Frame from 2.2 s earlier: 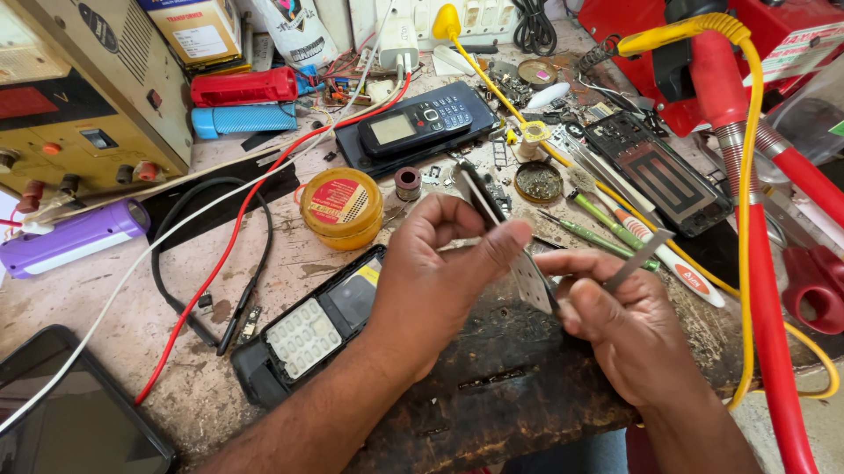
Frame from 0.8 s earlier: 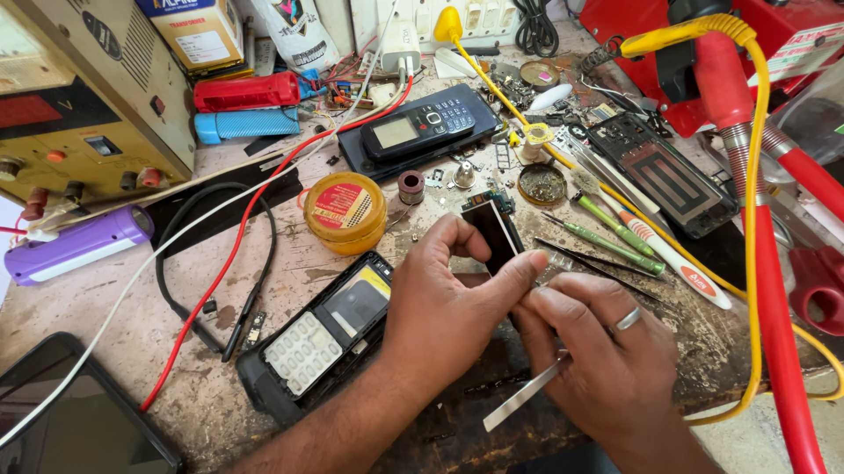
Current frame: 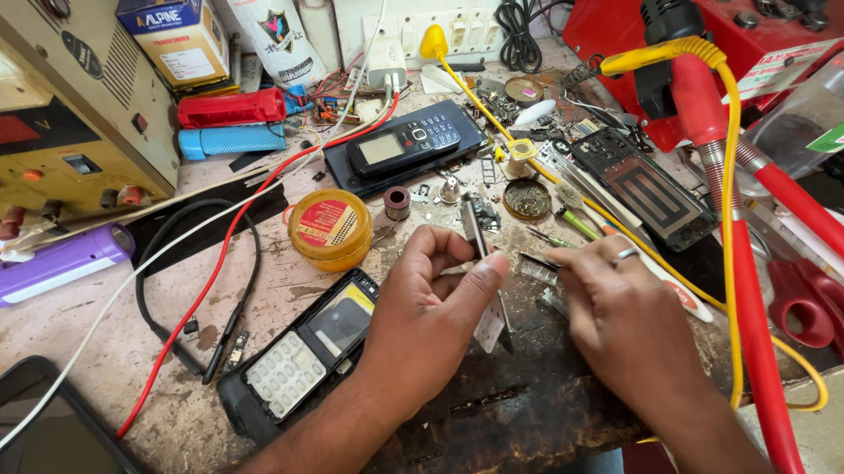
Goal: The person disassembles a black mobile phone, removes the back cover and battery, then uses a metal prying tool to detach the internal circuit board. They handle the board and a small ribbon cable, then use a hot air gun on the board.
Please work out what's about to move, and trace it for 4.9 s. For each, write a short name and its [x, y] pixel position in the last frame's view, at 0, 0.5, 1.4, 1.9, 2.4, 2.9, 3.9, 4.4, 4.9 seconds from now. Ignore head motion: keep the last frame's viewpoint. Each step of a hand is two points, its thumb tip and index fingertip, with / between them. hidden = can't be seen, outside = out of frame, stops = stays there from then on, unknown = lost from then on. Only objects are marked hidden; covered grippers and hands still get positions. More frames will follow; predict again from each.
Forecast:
phone circuit board with screen: [485, 270] [529, 293] [542, 304] [499, 235] [489, 232] [474, 225] [456, 214] [453, 207] [341, 154]
flat metal prying tool: [551, 298] [544, 282] stops
orange and white toothbrush: [654, 270] [654, 270] [654, 270] [650, 245] [610, 247] [628, 248] [601, 249] stops
small blue plastic piece: hidden hidden hidden hidden [627, 237] [641, 289] [670, 399] hidden hidden
left hand: [497, 260]/[473, 260] [543, 308]/[519, 288] [551, 343]/[536, 271] [507, 264]/[485, 247] [500, 249]/[476, 235] [489, 240]/[462, 224] [471, 228]/[445, 217] [467, 224]/[442, 211] [358, 167]/[331, 168]
right hand: [561, 277]/[554, 252] [558, 287]/[562, 240] [566, 324]/[573, 259] [668, 274]/[677, 247] [640, 285]/[638, 260] [643, 251]/[632, 227] [682, 404]/[663, 398] [603, 212]/[604, 206] [436, 171]/[399, 110]

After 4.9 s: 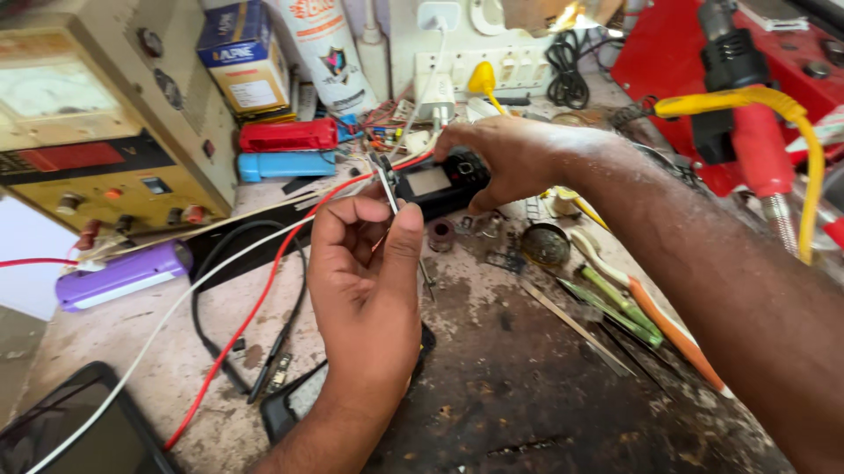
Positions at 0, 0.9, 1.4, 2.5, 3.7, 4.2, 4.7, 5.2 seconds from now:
phone circuit board with screen: [394, 204] [511, 263] [531, 303] [497, 255] [456, 237] [437, 227] [415, 217] [541, 275]
black keypad phone: [442, 176] [475, 167] [444, 162] [419, 174] [436, 180] stops
dark blue smartphone: [442, 199] [446, 191] [424, 176] [402, 199] [439, 202] stops
left hand: [409, 217]/[384, 216] [525, 303]/[497, 297] [557, 329]/[526, 321] [521, 291]/[486, 288] [470, 249]/[445, 244] [449, 233]/[427, 230] [424, 215]/[405, 214] [576, 318]/[530, 299]
right hand: [477, 212]/[445, 153] [500, 206]/[493, 138] [446, 202]/[441, 142] [456, 190]/[427, 107] [562, 158]/[574, 152] [580, 152]/[587, 160] [555, 174]/[583, 155] [539, 256]/[507, 206]

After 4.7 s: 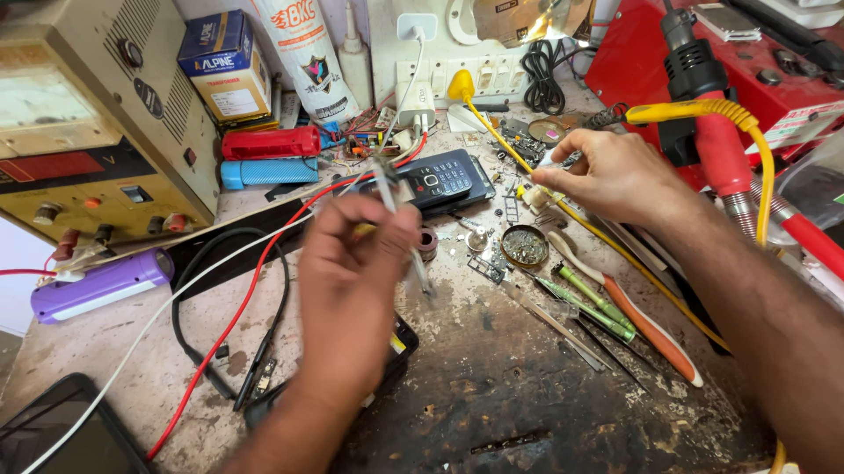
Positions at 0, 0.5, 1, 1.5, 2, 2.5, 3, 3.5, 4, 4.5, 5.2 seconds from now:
phone circuit board with screen: [398, 221] [515, 272] [501, 297] [460, 250] [505, 276] [490, 264] [486, 260] [477, 259] [466, 251] [461, 248] [459, 250]
black phone housing with white keypad: [393, 349] [393, 349] [393, 349] [293, 396] [300, 389] stops
black smartphone frame with striped plate: [673, 232] [673, 232] [673, 232] [673, 232] [673, 232] [662, 236] [683, 211] [709, 206] [696, 232] [682, 198] hidden
left hand: [406, 219]/[388, 219] [547, 311]/[505, 294] [530, 351]/[483, 313] [466, 286]/[440, 260] [508, 302]/[491, 288] [494, 284]/[476, 271] [492, 281]/[471, 267] [483, 280]/[461, 267] [475, 265]/[454, 260] [469, 264]/[449, 259] [469, 265]/[446, 260]
right hand: [532, 179]/[558, 162] [517, 258]/[487, 211] [406, 354]/[375, 297] [401, 397]/[393, 333] [585, 295]/[650, 233] [652, 273]/[653, 261] [700, 249]/[703, 252] [732, 254]/[738, 256] [689, 277]/[699, 285] [605, 240]/[614, 234] [527, 154]/[517, 135]

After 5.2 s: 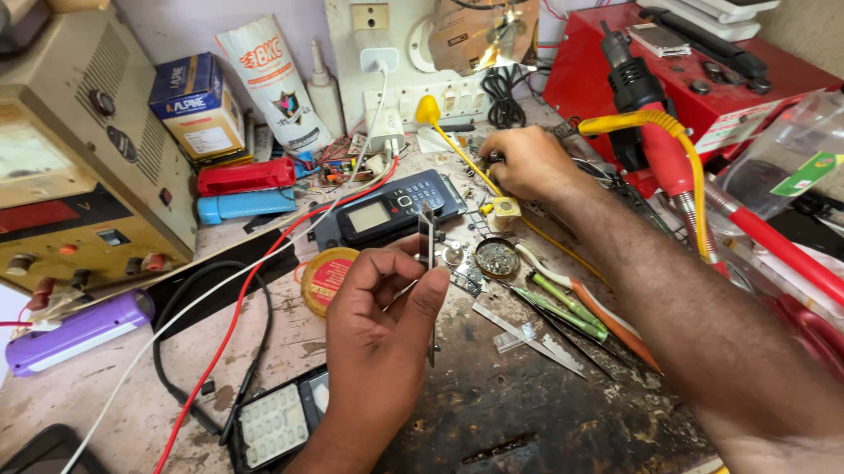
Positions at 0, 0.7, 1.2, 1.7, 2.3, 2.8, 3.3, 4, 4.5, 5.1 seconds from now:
phone circuit board with screen: [431, 266] [426, 262] [428, 264] [423, 259] [438, 269] [441, 266] [440, 268] [439, 271] [432, 268] [400, 249]
left hand: [441, 280]/[420, 277] [441, 278]/[420, 275] [441, 278]/[420, 275] [438, 278]/[416, 274] [443, 279]/[426, 271] [445, 283]/[429, 271] [444, 277]/[427, 269] [444, 278]/[428, 274] [436, 276]/[420, 267] [397, 248]/[385, 249]
right hand: [494, 168]/[483, 152] [508, 169]/[502, 153] [504, 174]/[501, 152] [488, 167]/[487, 155] [506, 163]/[502, 165] [495, 186]/[489, 174] [502, 153]/[505, 153] [506, 161]/[510, 158] [480, 187]/[474, 188] [502, 199]/[497, 198]

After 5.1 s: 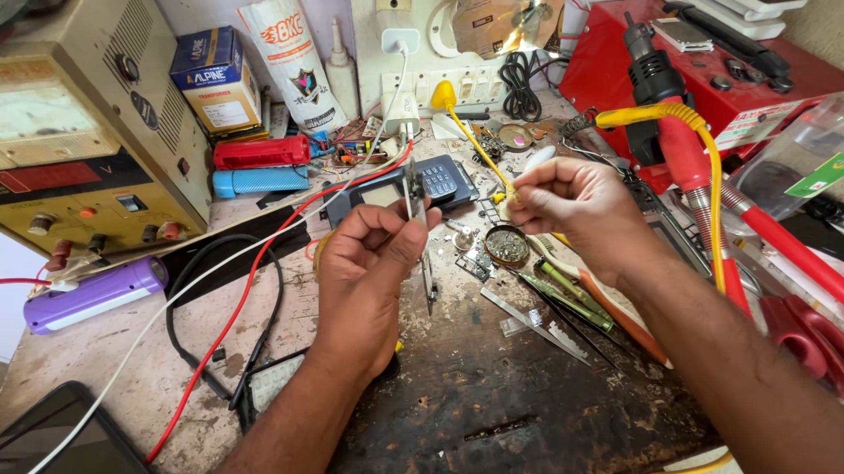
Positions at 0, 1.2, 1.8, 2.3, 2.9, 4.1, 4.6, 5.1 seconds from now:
phone circuit board with screen: [419, 230] [485, 273] [494, 282] [498, 286] [504, 284] [546, 318] [513, 303] [531, 303]
yellow rubber band: [509, 200] [506, 253] [515, 261] [520, 262] [531, 256] [541, 259] [544, 283] [581, 285]
left hand: [417, 230]/[404, 230] [483, 292]/[460, 279] [492, 304]/[468, 290] [490, 304]/[467, 286] [495, 316]/[469, 296] [538, 368]/[510, 328] [503, 333]/[475, 312] [520, 341]/[487, 309]
right hand: [523, 187]/[518, 185] [521, 255]/[515, 245] [525, 263]/[524, 255] [538, 261]/[525, 253] [543, 263]/[531, 254] [537, 285]/[544, 282] [552, 297]/[542, 296] [584, 296]/[573, 250]

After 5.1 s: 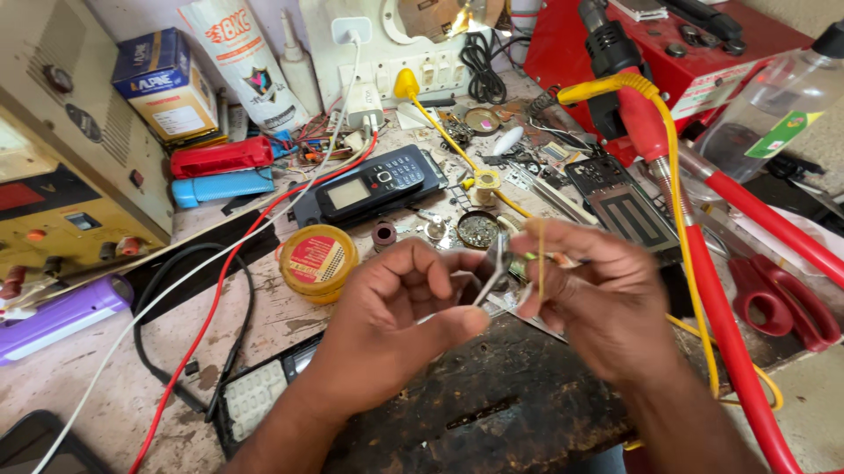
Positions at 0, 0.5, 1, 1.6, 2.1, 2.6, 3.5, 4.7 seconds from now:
phone circuit board with screen: [485, 283] [478, 287] [427, 253] [426, 239] [486, 270] [486, 274] [467, 308] [459, 280]
yellow rubber band: [541, 261] [497, 289] [475, 297] [476, 274] [524, 281] [489, 270] [466, 276] [432, 256]
left hand: [475, 321]/[445, 294] [491, 318]/[454, 284] [450, 272]/[411, 261] [447, 264]/[406, 254] [473, 306]/[462, 297] [480, 306]/[471, 277] [437, 253]/[452, 259] [416, 247]/[424, 217]
right hand: [544, 271]/[532, 227] [501, 316]/[491, 267] [494, 379]/[534, 372] [602, 299]/[589, 268] [511, 311]/[521, 228] [535, 278]/[539, 243] [496, 297]/[493, 239] [499, 337]/[492, 293]

